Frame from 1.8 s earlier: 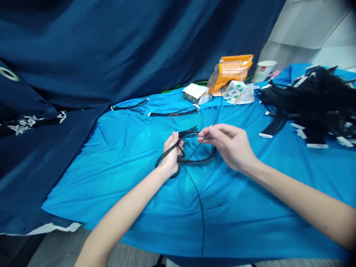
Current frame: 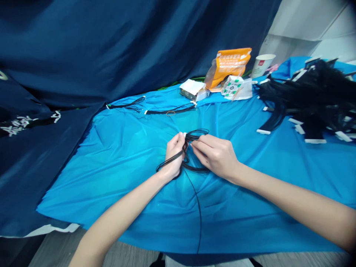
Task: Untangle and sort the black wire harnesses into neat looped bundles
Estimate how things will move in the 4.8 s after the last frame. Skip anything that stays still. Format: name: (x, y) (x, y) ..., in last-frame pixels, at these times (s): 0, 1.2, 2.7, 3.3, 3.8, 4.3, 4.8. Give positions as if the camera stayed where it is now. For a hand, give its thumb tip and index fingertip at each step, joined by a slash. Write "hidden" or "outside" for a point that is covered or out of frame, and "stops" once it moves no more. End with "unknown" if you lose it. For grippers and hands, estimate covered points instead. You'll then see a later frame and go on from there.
left hand: (186, 130)/(186, 144) (176, 128)/(179, 140) (181, 132)/(185, 144) (181, 131)/(185, 144) (182, 132)/(185, 145) (184, 133)/(185, 145) (179, 130)/(182, 140)
right hand: (194, 146)/(194, 151) (232, 106)/(225, 102) (193, 146)/(194, 153) (194, 146)/(194, 153) (192, 145)/(192, 152) (192, 146)/(191, 152) (192, 144)/(190, 142)

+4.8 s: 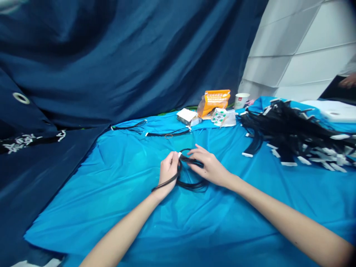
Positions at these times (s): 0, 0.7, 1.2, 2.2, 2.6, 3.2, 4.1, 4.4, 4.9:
black wire harness with white connectors: (184, 171) (203, 163) (203, 161) (201, 149) (197, 155) stops
left hand: (177, 152)/(180, 161) (196, 171)/(192, 160) (192, 168)/(192, 153) (186, 167)/(193, 155) (181, 165)/(191, 154) (183, 161)/(187, 156) (183, 161)/(185, 162) (188, 164)/(183, 169) (185, 164)/(186, 163)
right hand: (188, 165)/(186, 163) (220, 129)/(218, 133) (227, 126)/(226, 136) (206, 142)/(203, 142) (199, 153)/(192, 148) (198, 150)/(197, 152) (198, 150)/(195, 149) (196, 151)/(193, 149) (211, 137)/(207, 136)

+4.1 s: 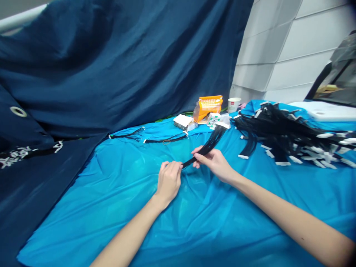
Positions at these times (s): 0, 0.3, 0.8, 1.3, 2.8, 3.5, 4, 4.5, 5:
left hand: (182, 167)/(184, 168) (187, 170)/(182, 175) (184, 170)/(185, 168) (184, 168)/(181, 173) (187, 171)/(186, 174) (179, 165)/(180, 168) (185, 169)/(185, 170) (182, 167)/(182, 170) (185, 169)/(184, 166)
right hand: (195, 155)/(192, 155) (193, 156)/(191, 154) (206, 142)/(203, 141) (203, 146)/(199, 144) (200, 144)/(198, 148) (192, 157)/(199, 163) (190, 161)/(189, 157) stops

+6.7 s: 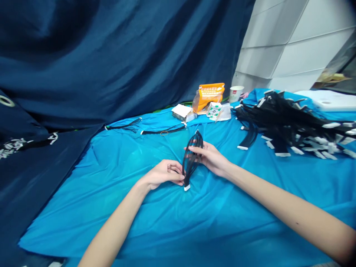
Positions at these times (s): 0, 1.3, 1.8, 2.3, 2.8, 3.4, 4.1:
black wire harness with white connectors: (191, 159) (193, 158) (196, 148) (198, 148) (192, 168) (190, 175) (193, 164)
left hand: (188, 180)/(186, 175) (194, 185)/(189, 188) (188, 168)/(184, 167) (174, 156)/(174, 151) (168, 150)/(168, 147) (184, 159)/(180, 154) (191, 171)/(190, 165)
right hand: (189, 148)/(189, 145) (185, 156)/(185, 153) (193, 146)/(192, 139) (222, 124)/(210, 128) (212, 127)/(200, 134) (187, 148)/(176, 154) (188, 145)/(184, 149)

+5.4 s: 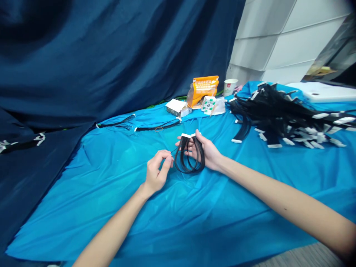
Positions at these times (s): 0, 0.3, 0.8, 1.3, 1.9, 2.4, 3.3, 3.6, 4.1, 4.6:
black wire harness with white connectors: (190, 156) (191, 156) (191, 157) (189, 163) stops
left hand: (169, 159)/(172, 164) (178, 167)/(178, 170) (178, 166)/(181, 165) (175, 152)/(176, 153) (175, 155)/(174, 155) (175, 152)/(174, 149) (166, 157)/(162, 169) (169, 154)/(163, 169) (177, 159)/(177, 159) (176, 158)/(176, 160)
right hand: (194, 131)/(178, 138) (194, 130)/(178, 137) (194, 131)/(178, 139) (188, 136)/(182, 148) (185, 137)/(184, 148) (189, 135)/(177, 145) stops

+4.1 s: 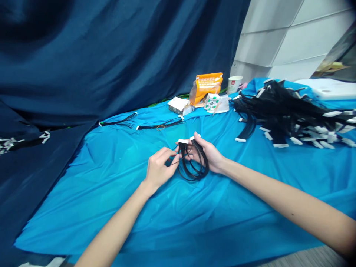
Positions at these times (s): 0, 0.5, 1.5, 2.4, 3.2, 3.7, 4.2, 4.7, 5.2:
black wire harness with white connectors: (192, 161) (192, 161) (194, 158) (193, 160) (194, 164) (195, 162) (195, 167) (194, 166) (196, 169)
left hand: (178, 157)/(178, 158) (177, 156)/(178, 158) (178, 167)/(179, 165) (168, 153)/(163, 168) (178, 170)/(178, 150) (167, 160)/(170, 145) (166, 147)/(168, 145) (175, 157)/(174, 157) (175, 159)/(170, 160)
right hand: (191, 134)/(178, 144) (191, 133)/(178, 143) (194, 130)/(178, 141) (191, 132)/(178, 144) (190, 135)/(177, 149) (191, 133)/(177, 146) (187, 138)/(174, 152) stops

